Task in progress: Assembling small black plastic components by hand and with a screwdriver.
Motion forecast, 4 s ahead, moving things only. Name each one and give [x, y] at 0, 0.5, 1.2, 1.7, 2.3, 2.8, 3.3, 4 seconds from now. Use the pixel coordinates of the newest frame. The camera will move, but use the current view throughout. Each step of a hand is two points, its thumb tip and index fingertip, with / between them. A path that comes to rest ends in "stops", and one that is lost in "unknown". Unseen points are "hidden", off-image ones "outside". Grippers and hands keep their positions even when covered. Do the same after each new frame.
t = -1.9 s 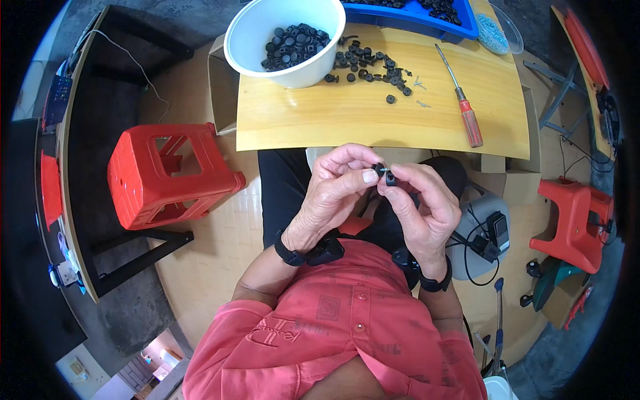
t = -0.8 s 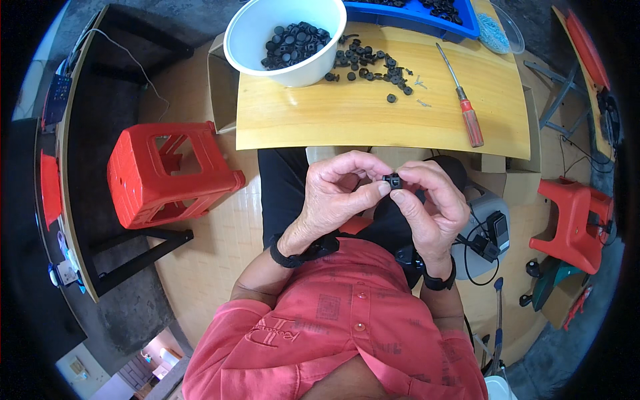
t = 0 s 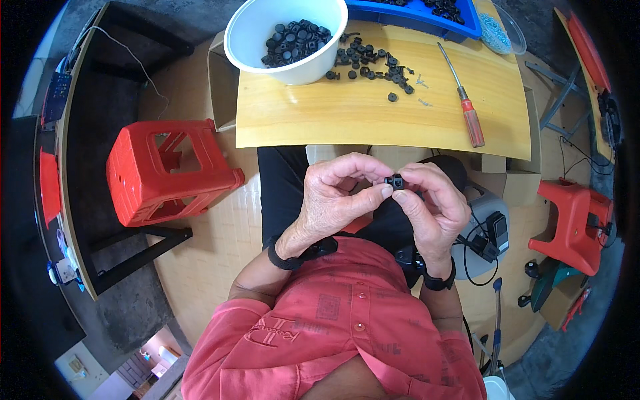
black plastic cup-shaped housing: [398, 182] [400, 184] [401, 187] [409, 190] [407, 191] [401, 191] stops
black plastic round cap: [389, 181] [392, 184] [393, 187] [401, 192] [400, 193] [394, 192] stops
left hand: [385, 190]/[389, 173] [385, 195]/[390, 176] [390, 193]/[395, 179] [395, 198]/[400, 184] [398, 205]/[397, 186] [393, 209]/[387, 185] stops
right hand: [397, 194]/[407, 174] [397, 195]/[409, 177] [397, 197]/[409, 181] [404, 201]/[416, 182] [407, 202]/[414, 183] [407, 202]/[409, 185] stops

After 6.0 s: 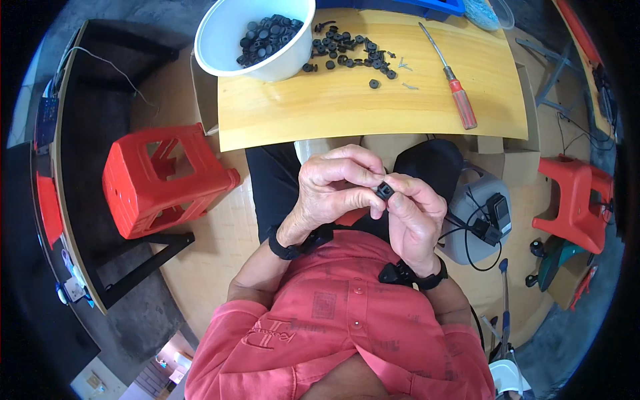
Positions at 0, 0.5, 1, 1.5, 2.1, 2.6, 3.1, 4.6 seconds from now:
black plastic cup-shaped housing: [385, 191] [392, 189] [390, 185] [388, 187] [383, 205] [386, 209] [379, 203] [377, 163]
left hand: [379, 212]/[377, 183] [391, 210]/[387, 176] [392, 204]/[386, 174] [392, 202]/[380, 178] [390, 219]/[381, 192] [393, 219]/[383, 195] [386, 211]/[377, 194] [365, 166]/[372, 151]
right hand: [396, 198]/[391, 181] [404, 195]/[394, 178] [411, 185]/[395, 171] [407, 190]/[383, 186] [401, 212]/[381, 204] [405, 208]/[387, 201] [399, 206]/[384, 201] [380, 172]/[387, 154]

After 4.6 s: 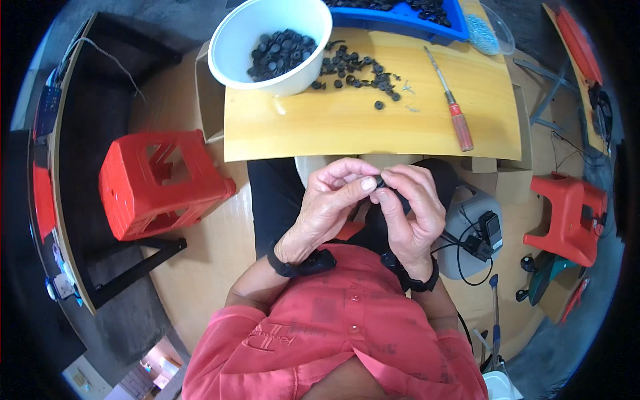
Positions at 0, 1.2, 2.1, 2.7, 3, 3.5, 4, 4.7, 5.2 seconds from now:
red-handled screwdriver: [452, 100] [391, 185] [391, 167] [386, 190] [385, 190] [386, 191] [391, 194] [380, 185] [370, 178]
black plastic cup-shaped housing: [379, 181] [348, 118] [349, 116] [350, 114] [351, 114] [349, 116] [352, 117] [345, 110] [341, 102]
left hand: [367, 184]/[374, 170] [334, 114]/[347, 106] [370, 132]/[377, 124] [335, 111]/[352, 104] [338, 112]/[352, 103] [338, 115]/[344, 112] [344, 118]/[346, 119] [338, 111]/[340, 115] [333, 105]/[336, 108]
right hand: [381, 190]/[389, 173] [400, 213]/[405, 188] [400, 186]/[396, 165] [399, 212]/[394, 189] [398, 213]/[393, 190] [402, 213]/[393, 191] [404, 212]/[396, 192] [394, 203]/[383, 184] [391, 191]/[369, 175]

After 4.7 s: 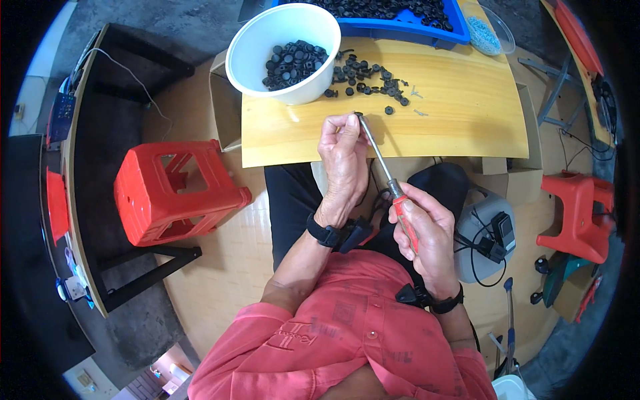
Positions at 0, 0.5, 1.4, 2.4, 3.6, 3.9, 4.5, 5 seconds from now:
red-handled screwdriver: [394, 186] [384, 179] [374, 178] [436, 112] [440, 90] stops
black plastic cup-shaped housing: [358, 116] [354, 109] [353, 103] [354, 110] [387, 145] [383, 167] [375, 212] hidden
black plastic round cap: hidden hidden hidden hidden [396, 140] [401, 141] [397, 209] [395, 271]
tiny metal spring: hidden hidden hidden hidden hidden hidden [391, 211] [388, 274]
left hand: [352, 117]/[354, 121] [346, 112]/[350, 115] [347, 104]/[348, 110] [343, 106]/[348, 110] [377, 139]/[377, 137] [375, 142]/[378, 139] [387, 215]/[386, 201] [380, 278]/[382, 272]
right hand: [408, 203]/[397, 185] [404, 192]/[383, 177] [391, 191]/[372, 177] [439, 131]/[443, 114] [404, 134]/[395, 132] [413, 135]/[399, 135] [404, 214]/[403, 197] [394, 278]/[403, 266]

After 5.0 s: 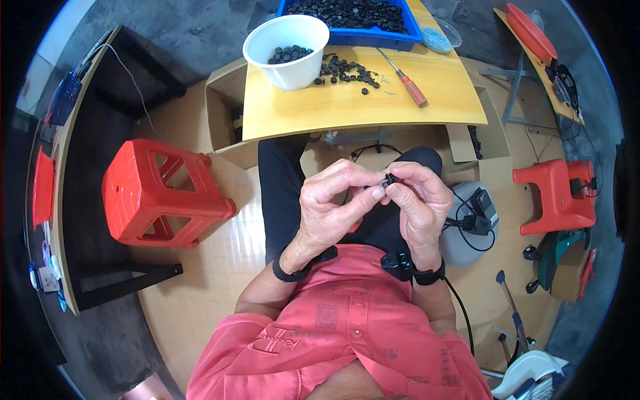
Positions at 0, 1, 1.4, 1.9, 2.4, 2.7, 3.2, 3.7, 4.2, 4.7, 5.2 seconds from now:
black plastic round cap: [390, 179] [391, 225] [381, 228] [373, 216] [387, 213] [381, 214] [381, 210] [381, 209] [380, 208] [380, 213] [378, 217]
tiny metal spring: [384, 182] [386, 224] [383, 220] [379, 215] [376, 211] [373, 215] hidden hidden hidden [373, 212] [370, 215]
left hand: [378, 190]/[379, 179] [379, 229]/[376, 225] [370, 233]/[368, 225] [357, 218]/[362, 207] [363, 220]/[364, 205] [367, 224]/[367, 213] [369, 215]/[363, 210] [370, 217]/[365, 212] [373, 220]/[368, 207] [348, 222]/[350, 193] [358, 220]/[356, 197]
right hand: [390, 188]/[396, 171] [394, 233]/[400, 225] [383, 238]/[389, 226] [378, 233]/[390, 215] [390, 220]/[393, 203] [385, 220]/[384, 206] [387, 217]/[387, 202] [385, 217]/[386, 198] [386, 215]/[387, 198] [388, 218]/[387, 201] [380, 224]/[384, 209]

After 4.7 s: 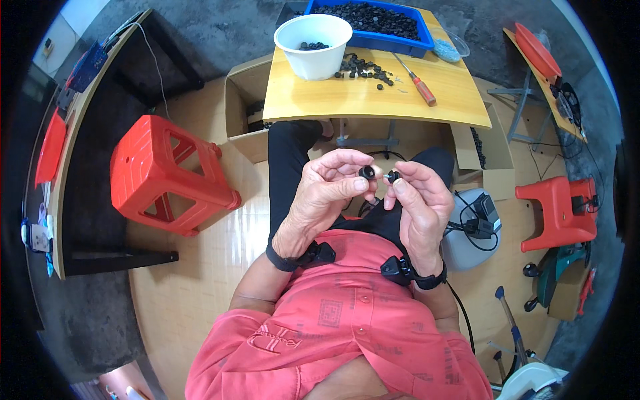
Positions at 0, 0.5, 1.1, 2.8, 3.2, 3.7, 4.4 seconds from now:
black plastic cup-shaped housing: [367, 173] [370, 174] [374, 174] [402, 183] stops
black plastic round cap: [393, 177] [390, 183] [390, 185] [379, 186] stops
left hand: [363, 182]/[365, 157] [372, 184]/[370, 163] [375, 184]/[375, 166] [376, 195]/[376, 177] stops
right hand: [400, 182]/[399, 166] [391, 191]/[396, 175] [392, 193]/[396, 179] [411, 190]/[407, 172] [412, 192]/[405, 174] stops

